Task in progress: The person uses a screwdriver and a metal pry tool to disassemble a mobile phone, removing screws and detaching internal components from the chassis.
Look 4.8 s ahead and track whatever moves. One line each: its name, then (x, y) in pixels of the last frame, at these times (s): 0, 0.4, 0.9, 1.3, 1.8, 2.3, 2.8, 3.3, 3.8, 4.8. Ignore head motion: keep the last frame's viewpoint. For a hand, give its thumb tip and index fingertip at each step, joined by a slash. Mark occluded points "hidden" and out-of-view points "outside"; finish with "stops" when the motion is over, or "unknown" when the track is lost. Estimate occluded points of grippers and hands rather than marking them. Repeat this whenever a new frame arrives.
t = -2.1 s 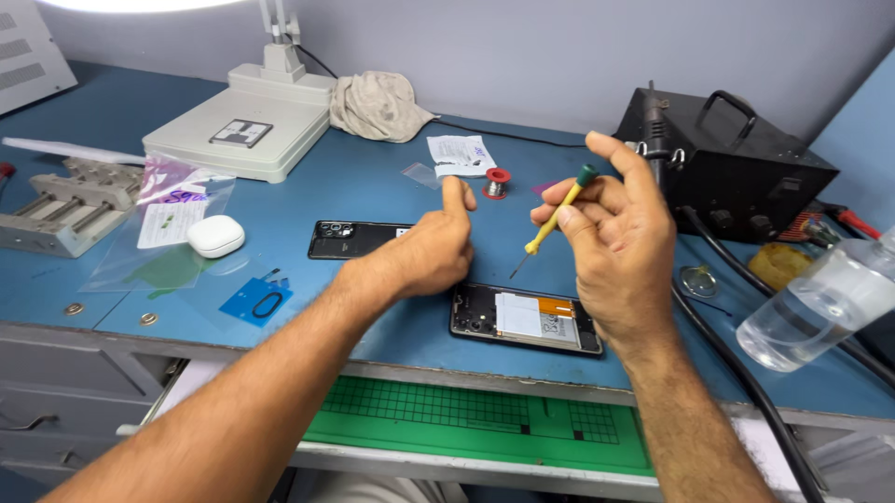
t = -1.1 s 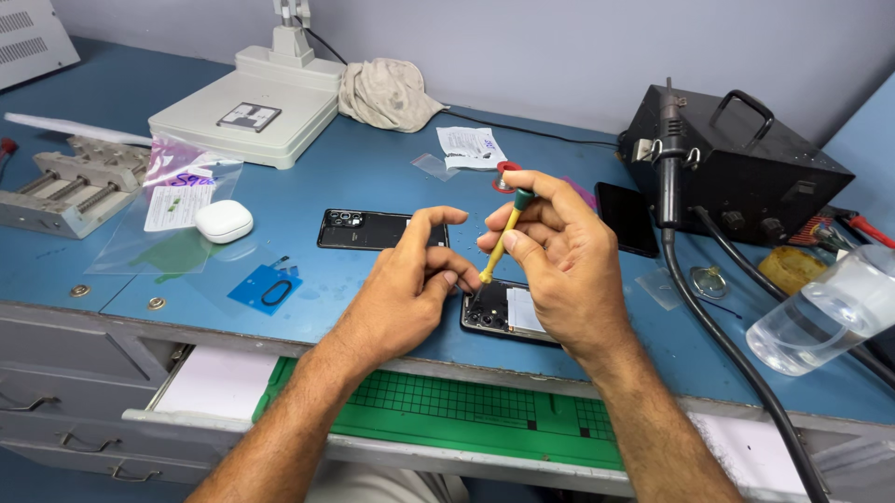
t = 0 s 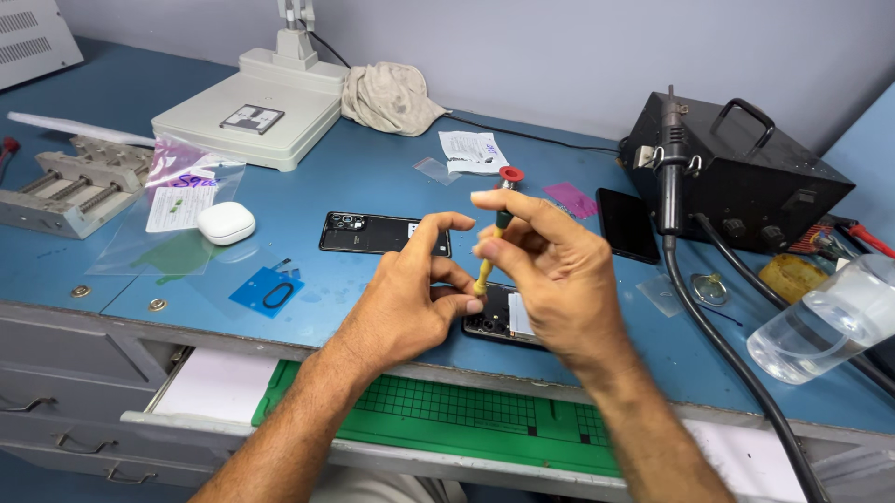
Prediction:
yellow screwdriver with green cap: (488, 261) (482, 253) (487, 247) (486, 249) (492, 247) (495, 246) (517, 240) (556, 242) (525, 258) (513, 268)
opened smartphone chassis: (517, 316) (511, 315) (512, 313) (512, 315) (514, 314) (514, 317) (524, 320) (540, 323) (533, 321) (543, 315)
left hand: (475, 304)/(468, 225) (485, 311)/(468, 229) (494, 362)/(476, 218) (495, 355)/(473, 221) (461, 330)/(469, 232) (457, 322)/(476, 233) (463, 321)/(481, 232) (474, 327)/(494, 246) (468, 313)/(481, 258) (475, 224)/(473, 188)
right hand: (481, 247)/(481, 195) (484, 242)/(474, 193) (482, 248)/(474, 190) (490, 250)/(476, 190) (497, 246)/(487, 188) (487, 249)/(484, 187) (523, 239)/(538, 156) (558, 243)/(584, 165) (531, 261)/(544, 185) (488, 283)/(499, 222)

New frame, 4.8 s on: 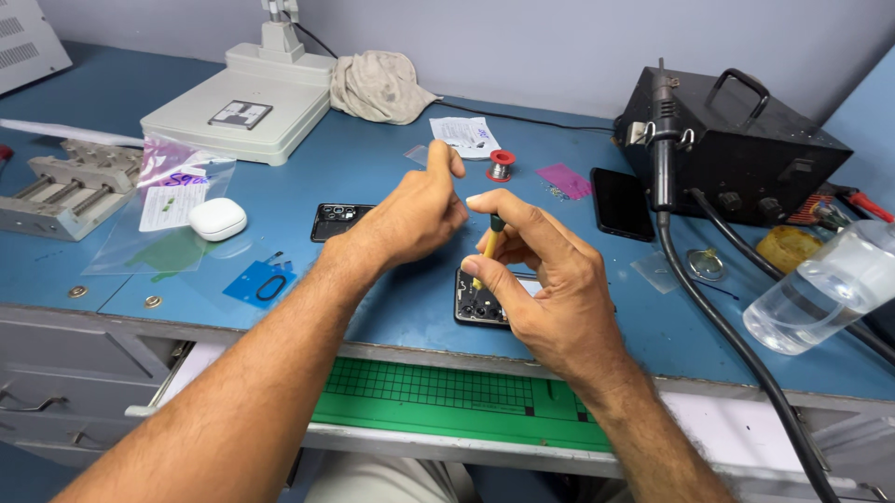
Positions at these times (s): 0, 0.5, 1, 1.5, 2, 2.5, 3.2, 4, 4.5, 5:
yellow screwdriver with green cap: (488, 250) (481, 245) (475, 231) (478, 228) (479, 225) (494, 217) (474, 239) (457, 247) stops
opened smartphone chassis: (520, 296) (496, 299) (491, 295) (490, 295) (491, 295) stops
left hand: (455, 208)/(451, 172) (457, 336)/(440, 205) (455, 331)/(437, 212) (455, 330)/(437, 210) (455, 329)/(435, 210) (453, 330)/(439, 215) (456, 331)/(438, 216) (463, 326)/(440, 257) (458, 331)/(448, 286) (458, 334)/(444, 302)
right hand: (464, 267)/(470, 204) (469, 252)/(466, 191) (456, 244)/(454, 181) (460, 239)/(460, 174) (460, 233)/(463, 174) (499, 219)/(510, 134) (476, 241)/(473, 172) (462, 237)/(439, 192) (472, 236)/(450, 186) (473, 238)/(455, 185)

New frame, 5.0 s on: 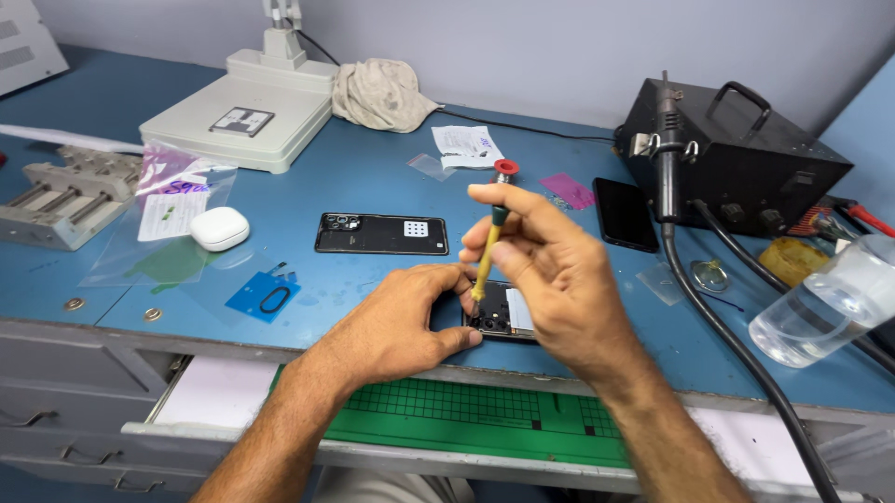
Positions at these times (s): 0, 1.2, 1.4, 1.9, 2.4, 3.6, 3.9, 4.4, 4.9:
yellow screwdriver with green cap: (487, 258) (499, 244) (534, 227) (664, 208) hidden hidden hidden (632, 281) (632, 281)
opened smartphone chassis: (519, 310) (516, 309) (528, 310) (541, 312) (551, 302) (529, 256) (572, 260) (485, 244) (473, 241)
black motherboard cover with foil sheet: (494, 307) (494, 307) (494, 307) (494, 307) (524, 252) (505, 213) stops
left hand: (476, 346)/(461, 313) (466, 340)/(454, 315) (452, 325)/(454, 318) (463, 331)/(445, 321) (488, 269)/(478, 269) (434, 185)/(435, 183) (443, 239)/(449, 230) (477, 205)/(509, 225) (435, 200)/(491, 207)
right hand: (496, 252)/(478, 198) (502, 251)/(495, 178) (535, 235)/(542, 157) (659, 220)/(679, 154) (587, 290)/(587, 255) (550, 272)/(554, 270) (592, 223)/(553, 244) (500, 245)/(495, 245) (498, 322)/(499, 292)

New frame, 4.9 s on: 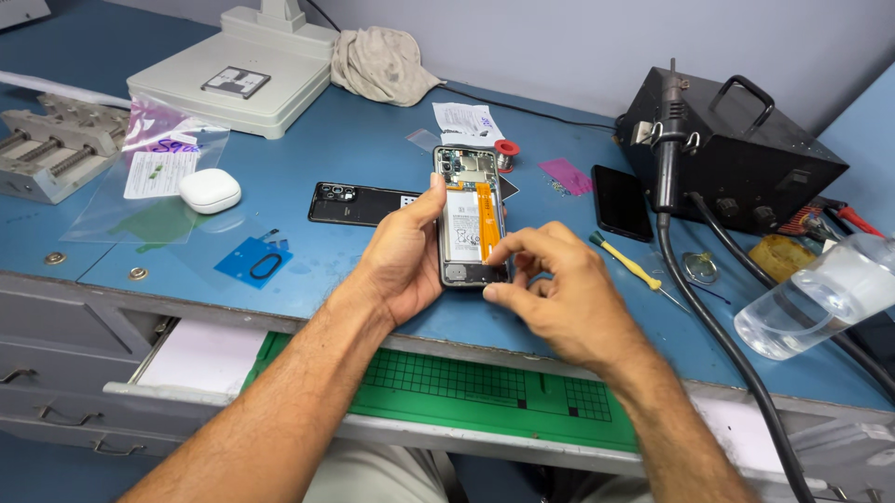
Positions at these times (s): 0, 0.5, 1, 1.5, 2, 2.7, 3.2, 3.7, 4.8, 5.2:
opened smartphone chassis: (470, 217) (476, 224) (477, 225) (475, 227) (472, 223) (465, 221) (489, 222) (494, 227) (498, 185) (497, 177)
small black speaker cover: (473, 274) (472, 278) (472, 277) (470, 278) (468, 275) (538, 237) hidden hidden hidden hidden
left hand: (433, 171)/(490, 183) (453, 183)/(491, 195) (461, 191)/(489, 203) (465, 207)/(485, 199) (460, 207)/(480, 200) (443, 193)/(475, 190) (486, 222)/(501, 195) (491, 230)/(504, 199) (478, 170)/(507, 158) (470, 155)/(506, 143)
right hand: (489, 299)/(492, 269) (483, 302)/(501, 282) (483, 287)/(502, 287) (481, 284)/(502, 286) (476, 314)/(495, 271) (549, 265)/(564, 258) (529, 237)/(530, 212) (515, 258)/(526, 212) (557, 228)/(546, 212) (560, 218)/(552, 203)

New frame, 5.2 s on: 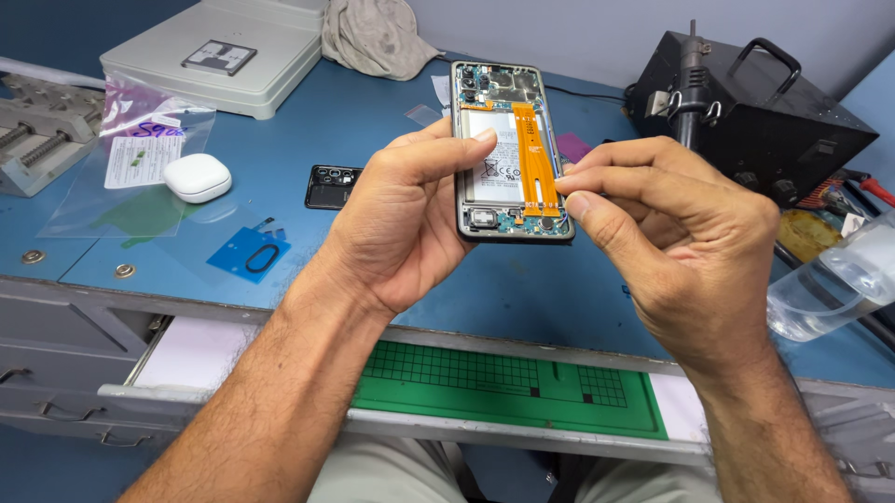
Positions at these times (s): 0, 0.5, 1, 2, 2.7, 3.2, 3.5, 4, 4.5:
opened smartphone chassis: (510, 154) (512, 158) (508, 161) (518, 163) (503, 172) (504, 180) (504, 191) (498, 192) (493, 190)
left hand: (481, 130)/(520, 115) (505, 132)/(525, 129) (511, 138)/(517, 140) (512, 158)/(522, 134) (508, 182)/(523, 129) (520, 218)/(516, 139) (513, 223)/(503, 168) (510, 208)/(515, 182) (507, 209)/(509, 186)
right hand: (581, 199)/(572, 183) (562, 217)/(553, 204) (557, 226)/(553, 210) (576, 221)/(568, 211) (563, 229)/(558, 221) (570, 239)/(557, 227) (557, 252)/(547, 235) (556, 240)/(547, 227) (556, 230)/(548, 215)

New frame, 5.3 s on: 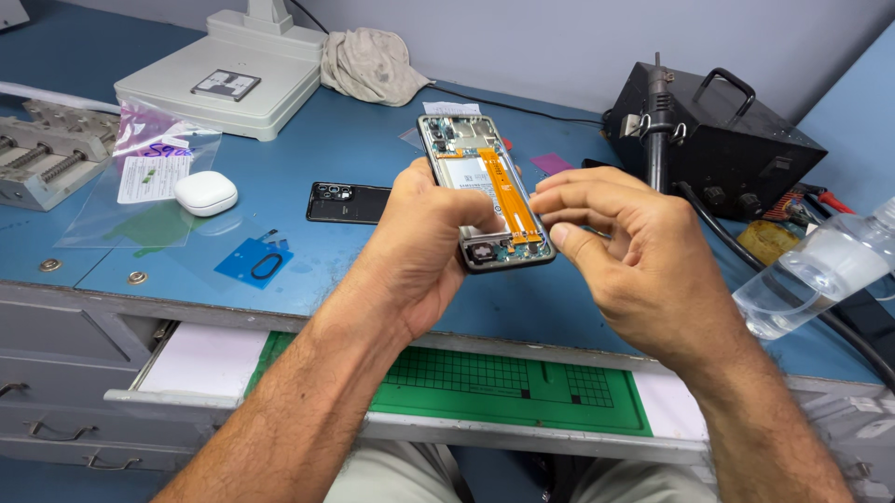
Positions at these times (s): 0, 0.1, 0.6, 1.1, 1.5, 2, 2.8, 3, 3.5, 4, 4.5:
yellow screwdriver with green cap: hidden hidden hidden (613, 212) (588, 188) (565, 196) (535, 210) (535, 198) (533, 196) (540, 197) (656, 198)
opened smartphone chassis: (484, 191) (482, 192) (461, 189) (451, 229) (461, 234) (460, 236) stops
left hand: (494, 218)/(508, 148) (498, 223)/(504, 152) (496, 195)/(492, 154) (470, 262)/(444, 200) (474, 249)/(480, 213) (476, 252)/(475, 211) (474, 255)/(462, 207) (477, 255)/(462, 205) (470, 257)/(450, 208) stops
right hand: (552, 231)/(526, 210) (558, 230)/(533, 200) (604, 232)/(595, 214) (607, 202)/(602, 193) (573, 194)/(619, 122) (550, 207)/(588, 131) (523, 202)/(528, 150) (528, 193)/(524, 135) (525, 200)/(531, 135) (534, 203)/(543, 128) (656, 193)/(699, 165)

